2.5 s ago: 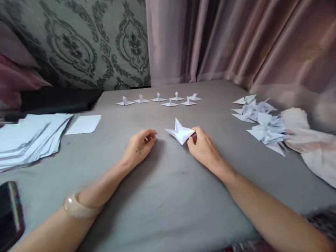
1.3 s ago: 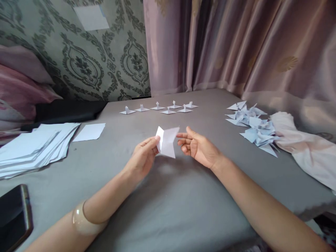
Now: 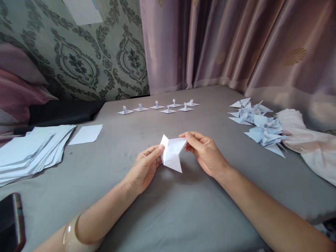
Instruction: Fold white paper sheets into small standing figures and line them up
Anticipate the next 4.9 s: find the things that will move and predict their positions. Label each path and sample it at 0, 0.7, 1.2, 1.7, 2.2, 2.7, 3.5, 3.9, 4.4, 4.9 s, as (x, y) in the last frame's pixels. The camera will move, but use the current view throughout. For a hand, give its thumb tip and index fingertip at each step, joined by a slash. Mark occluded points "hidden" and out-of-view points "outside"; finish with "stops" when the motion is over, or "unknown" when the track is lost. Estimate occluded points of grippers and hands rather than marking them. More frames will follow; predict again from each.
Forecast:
white folded paper figure: (172, 151) (170, 150) (165, 144) (165, 146) (167, 143) (169, 146) (168, 149) stops
left hand: (165, 146)/(170, 149) (163, 143)/(169, 146) (158, 141)/(162, 143) (161, 144)/(169, 145) (161, 146)/(159, 136) (164, 149)/(165, 144) (164, 147)/(164, 147) (165, 148)/(166, 148) stops
right hand: (186, 134)/(180, 139) (182, 143)/(177, 136) (183, 139)/(183, 136) (172, 149)/(173, 145) (175, 145)/(175, 142) (175, 147)/(175, 143) (175, 147)/(173, 143) (173, 149)/(172, 145) (172, 149)/(173, 147) (172, 149)/(170, 149)

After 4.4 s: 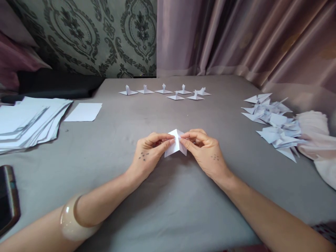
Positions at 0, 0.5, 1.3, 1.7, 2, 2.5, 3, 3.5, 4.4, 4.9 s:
white folded paper figure: (176, 142) (176, 142) (176, 144) (178, 143) (179, 142) (178, 145) (179, 147) (180, 146) (177, 151) (179, 153)
left hand: (175, 140)/(174, 139) (175, 140)/(175, 139) (174, 141)/(177, 143) (174, 142)/(177, 142) (173, 142)/(176, 142) (172, 144)/(175, 147) (175, 143)/(174, 145) (176, 143)/(176, 146) (174, 142)/(174, 144) (178, 144)/(177, 147)
right hand: (181, 140)/(181, 138) (181, 140)/(179, 140) (182, 140)/(180, 144) (184, 140)/(181, 144) (184, 142)/(181, 145) (183, 145)/(181, 148) (181, 148)/(182, 146) (185, 146)/(183, 147) (179, 145)/(180, 134) (181, 149)/(183, 147)

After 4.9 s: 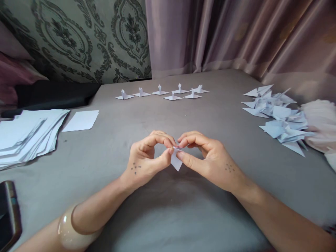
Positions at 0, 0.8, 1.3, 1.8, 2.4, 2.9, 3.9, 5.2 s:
white folded paper figure: (176, 157) (177, 146) (174, 145) (175, 150) (176, 155) (175, 150) (176, 138) (176, 140)
left hand: (174, 148)/(173, 152) (176, 150)/(172, 147) (172, 146)/(174, 146) (175, 151)/(174, 150) (178, 150)/(173, 152) (173, 142)/(170, 146) (176, 147)/(170, 144) (168, 145)/(172, 144)
right hand: (178, 153)/(180, 151) (181, 144)/(184, 143) (180, 147)/(176, 142) (179, 148)/(176, 147) (179, 147)/(179, 150) (178, 145)/(178, 145) (174, 147)/(173, 141) (187, 147)/(184, 149)

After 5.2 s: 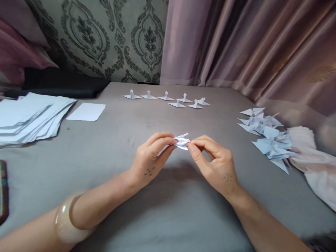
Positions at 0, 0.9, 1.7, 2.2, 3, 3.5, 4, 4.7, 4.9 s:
white folded paper figure: (182, 141) (183, 144) (182, 145) (180, 147) (182, 143) (181, 144) (181, 149) (180, 153) (178, 156)
left hand: (174, 145)/(178, 144) (176, 147)/(180, 146) (176, 148)/(179, 148) (175, 150)/(180, 150) (182, 149)/(179, 148) (181, 151)/(180, 151) (180, 151)/(180, 149) (181, 151)/(179, 143) (181, 150)/(179, 136)
right hand: (191, 149)/(188, 149) (189, 148)/(185, 151) (189, 154)/(178, 149) (188, 150)/(184, 149) (186, 150)/(187, 150) (185, 151)/(185, 152) (185, 151)/(185, 151) (182, 150)/(182, 152) (179, 148)/(182, 145)

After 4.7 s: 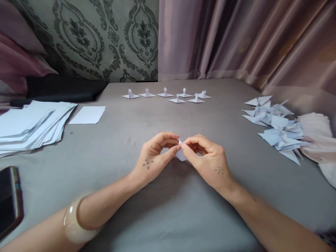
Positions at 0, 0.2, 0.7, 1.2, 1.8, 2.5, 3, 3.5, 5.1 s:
white folded paper figure: (181, 150) (179, 154) (177, 155) (176, 156) (185, 155) (180, 143) (178, 140) (182, 149) (185, 143)
left hand: (182, 148)/(179, 140) (181, 147)/(179, 133) (183, 149)/(177, 136) (185, 152)/(186, 156) (187, 157)/(187, 162) (183, 147)/(179, 154) (184, 150)/(182, 144) (184, 154)/(177, 132) unknown
right hand: (182, 147)/(183, 149) (180, 145)/(183, 142) (179, 145)/(180, 146) (182, 141)/(175, 142) (185, 140)/(182, 143) (181, 147)/(180, 147) (181, 147)/(176, 140) (185, 139)/(181, 147) (185, 133)/(181, 139)

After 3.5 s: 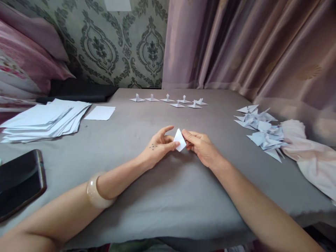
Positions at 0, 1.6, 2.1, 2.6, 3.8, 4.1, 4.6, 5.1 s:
white folded paper figure: (180, 140) (182, 138) (180, 136) (171, 122) (167, 125) (167, 130) stops
right hand: (183, 130)/(179, 139) (183, 129)/(180, 135) (178, 128)/(177, 135) (170, 116)/(169, 120) (174, 125)/(169, 126) (174, 130)/(167, 127) (172, 131)/(167, 127) (172, 128)/(168, 126)

